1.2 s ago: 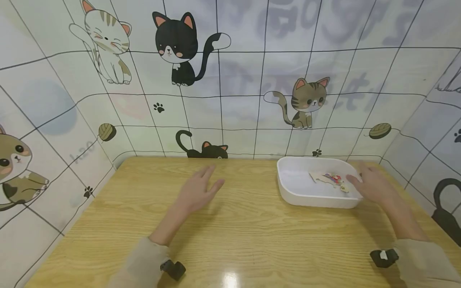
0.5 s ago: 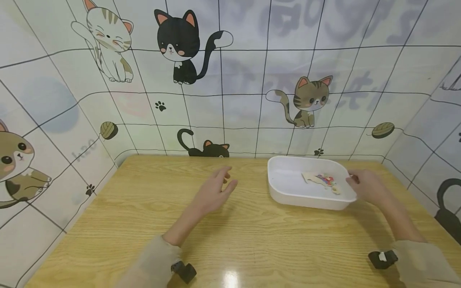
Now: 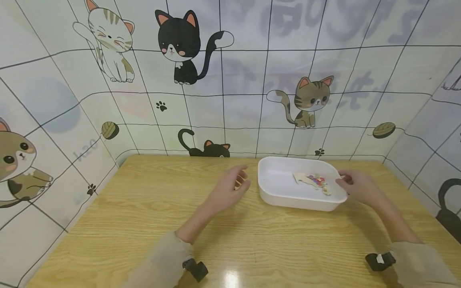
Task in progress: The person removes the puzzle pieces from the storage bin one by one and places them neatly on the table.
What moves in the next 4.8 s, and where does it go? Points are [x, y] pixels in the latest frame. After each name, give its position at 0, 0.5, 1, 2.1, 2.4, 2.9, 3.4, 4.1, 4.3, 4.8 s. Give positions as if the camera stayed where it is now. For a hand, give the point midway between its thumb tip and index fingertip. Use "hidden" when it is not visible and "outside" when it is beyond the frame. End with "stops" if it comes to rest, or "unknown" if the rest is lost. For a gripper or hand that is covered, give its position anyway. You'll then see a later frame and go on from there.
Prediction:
white plastic storage bin: [303, 183] [294, 185] [287, 187] stops
large blue and yellow puzzle piece: [304, 178] [304, 178] [304, 178] [290, 182] [291, 185] [293, 186] [293, 183] [294, 184] [293, 181] [289, 176]
left hand: [252, 175] [266, 174] [276, 177] [284, 182] [283, 186] [285, 188] [288, 180] [289, 177] [288, 174] [283, 170]
right hand: [340, 178] [329, 180] [322, 181] stops

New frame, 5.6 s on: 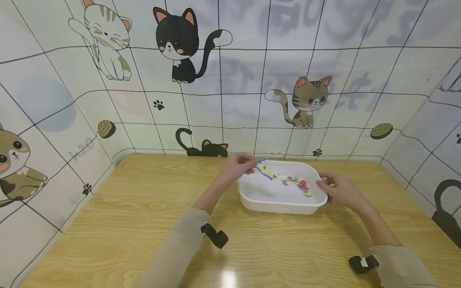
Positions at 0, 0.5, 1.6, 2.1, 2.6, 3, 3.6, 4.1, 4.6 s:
large blue and yellow puzzle piece: [266, 170] [245, 165] [219, 173] [218, 175] stops
left hand: [260, 162] [237, 158] [212, 169] [211, 173] [210, 173] [212, 167] [228, 162] [254, 165] [273, 174]

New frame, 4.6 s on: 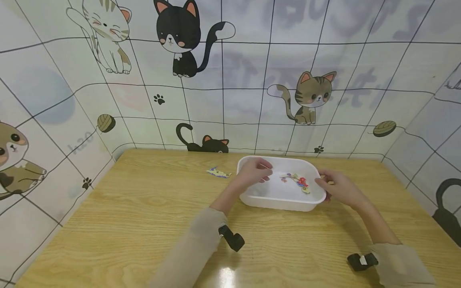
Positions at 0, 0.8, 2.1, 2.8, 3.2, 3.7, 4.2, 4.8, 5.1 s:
tiny pink puzzle piece: [284, 179] [284, 179] [283, 176] [286, 180] [287, 180] [290, 179] [289, 176] [274, 168] [264, 162]
left hand: [274, 171] [288, 177] [288, 179] [289, 184] [289, 184] [294, 181] [291, 177] [278, 167] [267, 161]

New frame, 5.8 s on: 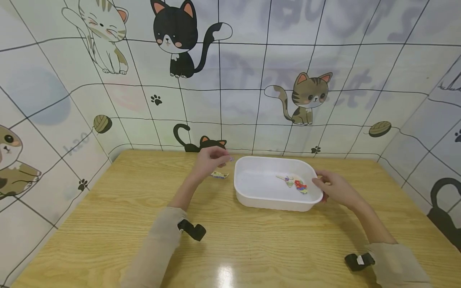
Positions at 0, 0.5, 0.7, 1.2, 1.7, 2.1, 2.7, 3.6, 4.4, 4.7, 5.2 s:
tiny pink puzzle piece: [230, 158] [207, 164] [201, 167] [198, 171] stops
left hand: [233, 157] [208, 162] [203, 166] [199, 169] [197, 168] [203, 161] [225, 156] [263, 167] [283, 177] [287, 180] [290, 179]

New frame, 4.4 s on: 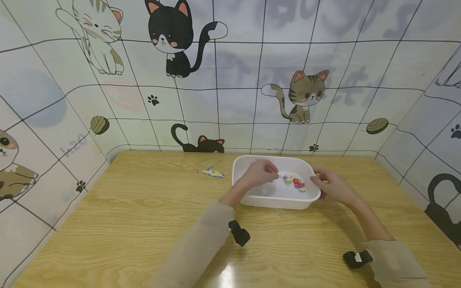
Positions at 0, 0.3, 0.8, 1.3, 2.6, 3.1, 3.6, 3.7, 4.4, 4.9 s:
small purple and green puzzle piece: [287, 179] [287, 179] [288, 180] [288, 181] [291, 177] [286, 174] [266, 166] [261, 165] [223, 162] [201, 163]
left hand: [281, 175] [285, 178] [288, 178] [288, 181] [290, 178] [285, 175] [265, 169] [259, 168] [224, 164] [199, 165]

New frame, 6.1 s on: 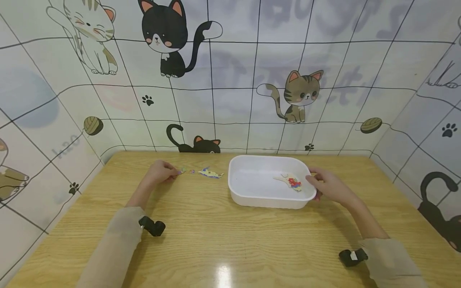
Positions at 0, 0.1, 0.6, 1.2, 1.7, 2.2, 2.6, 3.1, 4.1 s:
left hand: [180, 173] [180, 173] [182, 167] [204, 162] [231, 163] [256, 168] [269, 172] [277, 175] [278, 181]

